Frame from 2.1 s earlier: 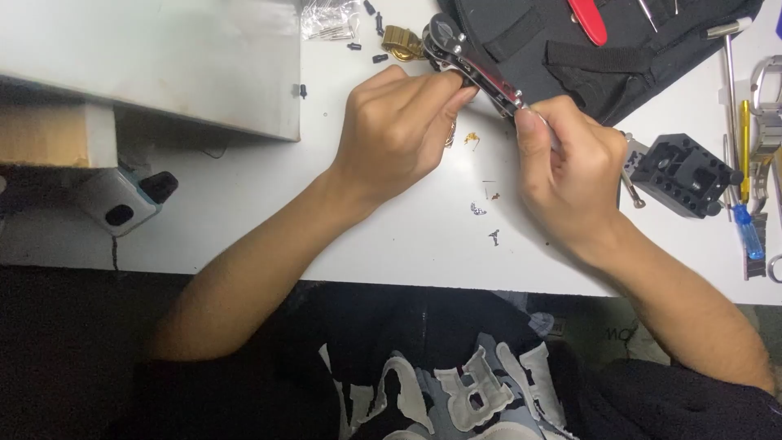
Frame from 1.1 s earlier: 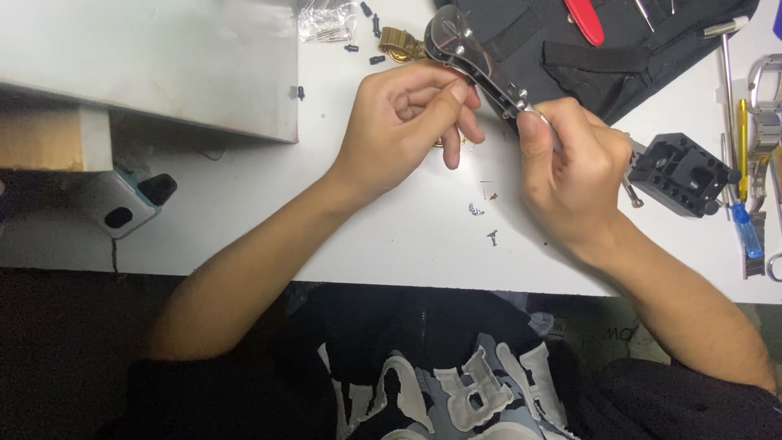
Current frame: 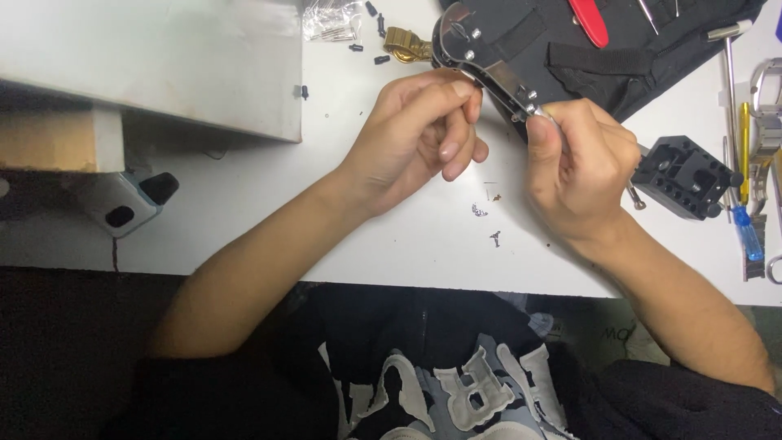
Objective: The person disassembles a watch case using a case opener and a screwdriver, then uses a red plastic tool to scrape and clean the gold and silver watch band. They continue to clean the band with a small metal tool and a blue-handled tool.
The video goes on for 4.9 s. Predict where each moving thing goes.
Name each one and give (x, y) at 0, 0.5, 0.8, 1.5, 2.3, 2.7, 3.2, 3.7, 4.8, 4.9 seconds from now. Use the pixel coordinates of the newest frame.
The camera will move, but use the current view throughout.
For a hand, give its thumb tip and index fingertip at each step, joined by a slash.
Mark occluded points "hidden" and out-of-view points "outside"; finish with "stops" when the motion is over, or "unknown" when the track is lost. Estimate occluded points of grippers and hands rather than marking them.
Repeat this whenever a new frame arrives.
left hand: (471, 91)/(470, 124) (471, 88)/(467, 125) (469, 90)/(461, 132) (459, 84)/(464, 103) (463, 82)/(467, 97) (467, 81)/(470, 105) stops

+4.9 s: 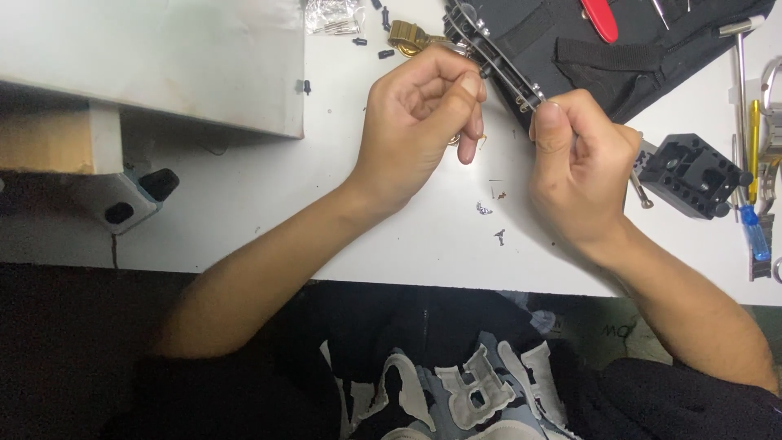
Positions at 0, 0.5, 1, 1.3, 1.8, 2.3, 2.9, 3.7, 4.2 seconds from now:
metal watch case opener wrench: (507, 68) (508, 68) (506, 70) (509, 69) (496, 71) (488, 72) (481, 76) (479, 84) (479, 83)
left hand: (476, 80)/(474, 101) (474, 76)/(480, 100) (483, 83)/(492, 91) (484, 78)/(497, 89) (473, 81)/(484, 105) (460, 87)/(465, 114) (457, 98)/(424, 125) (464, 98)/(414, 129) (463, 101)/(429, 146)
right hand: (550, 105)/(542, 141) (550, 108)/(543, 139) (547, 113)/(544, 139) (550, 112)/(547, 136) (542, 113)/(535, 131) (535, 115)/(531, 129) (526, 122)/(529, 133) (525, 127)/(526, 140) (529, 124)/(525, 142)

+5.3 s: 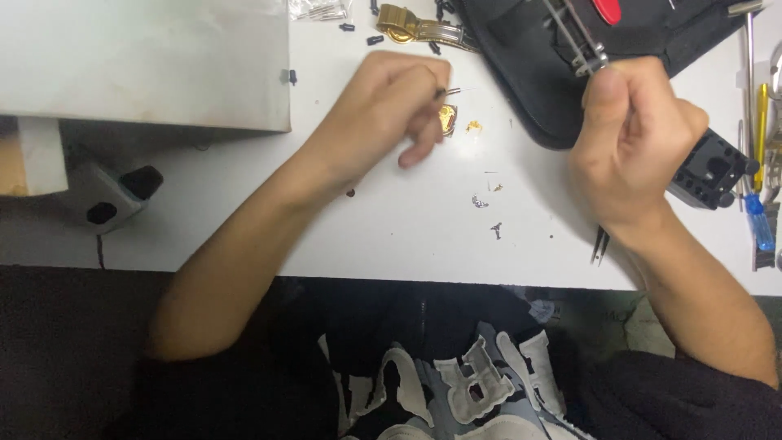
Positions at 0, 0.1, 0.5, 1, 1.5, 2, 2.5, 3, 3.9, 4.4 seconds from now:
metal watch case opener wrench: (574, 34) (561, 38) (546, 31) (546, 32) (539, 32) (543, 30) (504, 76) (502, 74) (514, 56) (507, 58)
left hand: (433, 87)/(410, 122) (420, 80)/(399, 105) (431, 46)/(394, 84) (455, 56)/(471, 31) (446, 48)/(476, 26) (397, 6)/(395, 24) (462, 64)/(473, 0) (456, 50)/(473, 37) (452, 48)/(476, 29) (446, 49)/(490, 31)
right hand: (611, 76)/(598, 109) (598, 81)/(585, 117) (605, 54)/(588, 125) (601, 52)/(579, 124) (594, 52)/(578, 120) (598, 52)/(579, 120) (562, 86)/(600, 144) (561, 89)/(588, 148) (561, 71)/(576, 74) (552, 81)/(569, 84)

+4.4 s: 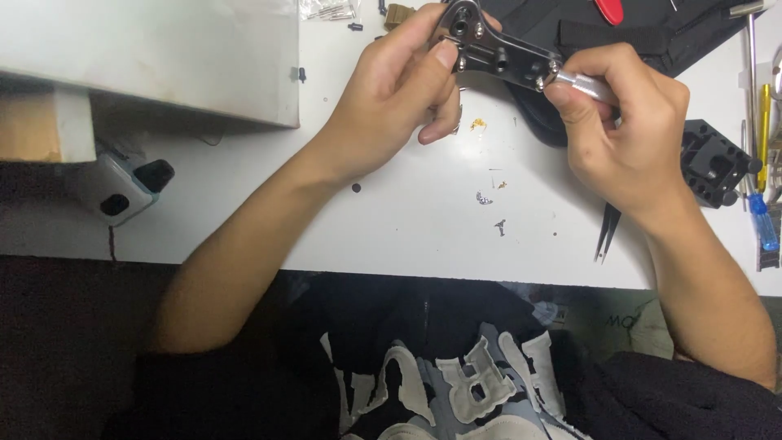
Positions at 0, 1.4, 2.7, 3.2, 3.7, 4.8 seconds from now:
metal watch case opener wrench: (511, 57) (495, 87) (515, 90) (516, 89) (519, 86) (493, 79)
left hand: (452, 47)/(494, 30) (499, 106)/(505, 36) (494, 91)/(496, 78) (492, 89)/(494, 77) (479, 90)/(490, 69) (489, 98)/(524, 50)
right hand: (556, 80)/(572, 84) (520, 104)/(552, 74) (588, 74)/(582, 85) (586, 74)/(581, 83) (577, 85)/(581, 83) (507, 136)/(524, 102)

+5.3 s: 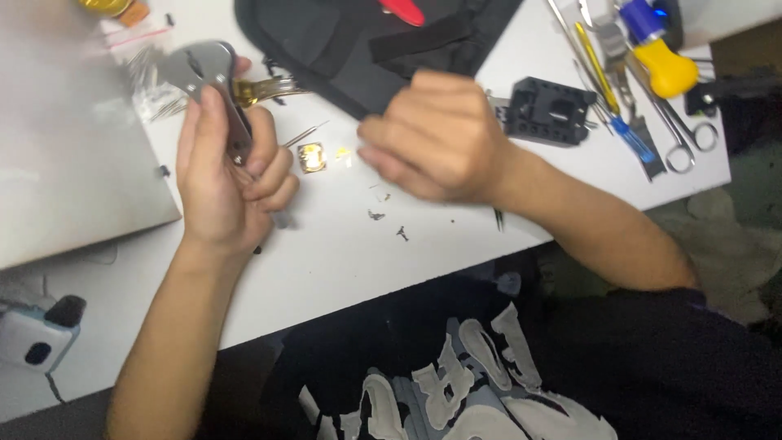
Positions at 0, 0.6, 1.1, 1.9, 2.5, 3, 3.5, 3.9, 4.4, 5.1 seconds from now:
metal watch case opener wrench: (227, 112) (337, 169) (329, 162) (317, 160) (330, 153) stops
blue-handled screwdriver: (621, 128) (597, 98) (549, 123) (451, 173) (451, 179) (448, 177) (441, 168) (442, 172) (437, 155) (439, 161)
left hand: (207, 89)/(248, 64) (363, 178)/(368, 119) (344, 170)/(343, 102) (331, 168)/(335, 107) (344, 176)/(344, 122) (342, 180)/(344, 134) (340, 181)/(342, 135) (340, 182)/(342, 138) stops
right hand: (361, 145)/(366, 137) (615, 117)/(632, 103) unknown

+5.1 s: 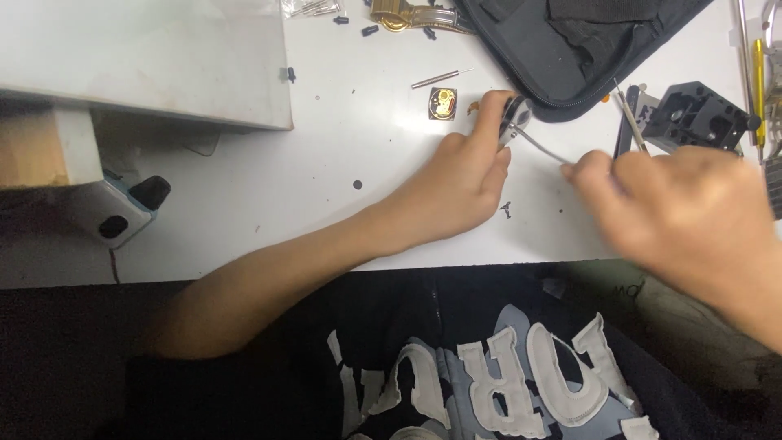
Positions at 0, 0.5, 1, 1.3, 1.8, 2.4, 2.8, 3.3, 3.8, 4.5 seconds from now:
metal watch case opener wrench: (511, 123) (500, 119) (457, 30) (515, 103) hidden hidden hidden hidden hidden hidden
blue-handled screwdriver: (582, 169) (600, 146) outside outside stops
red-handled case knife: outside outside outside outside outside outside outside outside (599, 1) (631, 25)
left hand: (505, 155)/(519, 116) (522, 132)/(536, 105) (462, 45)/outside (501, 96)/(507, 30) (452, 39)/(463, 27) (476, 57)/(486, 54) (458, 37)/(473, 26) (481, 56)/(507, 67) (485, 63)/(500, 78) (505, 92)/(520, 107)
right hand: (569, 163)/(622, 184) (588, 137)/(630, 142) outside (497, 202)/(536, 92) outside outside outside (670, 14)/(657, 23) (659, 7)/(648, 28) (591, 86)/(574, 59)

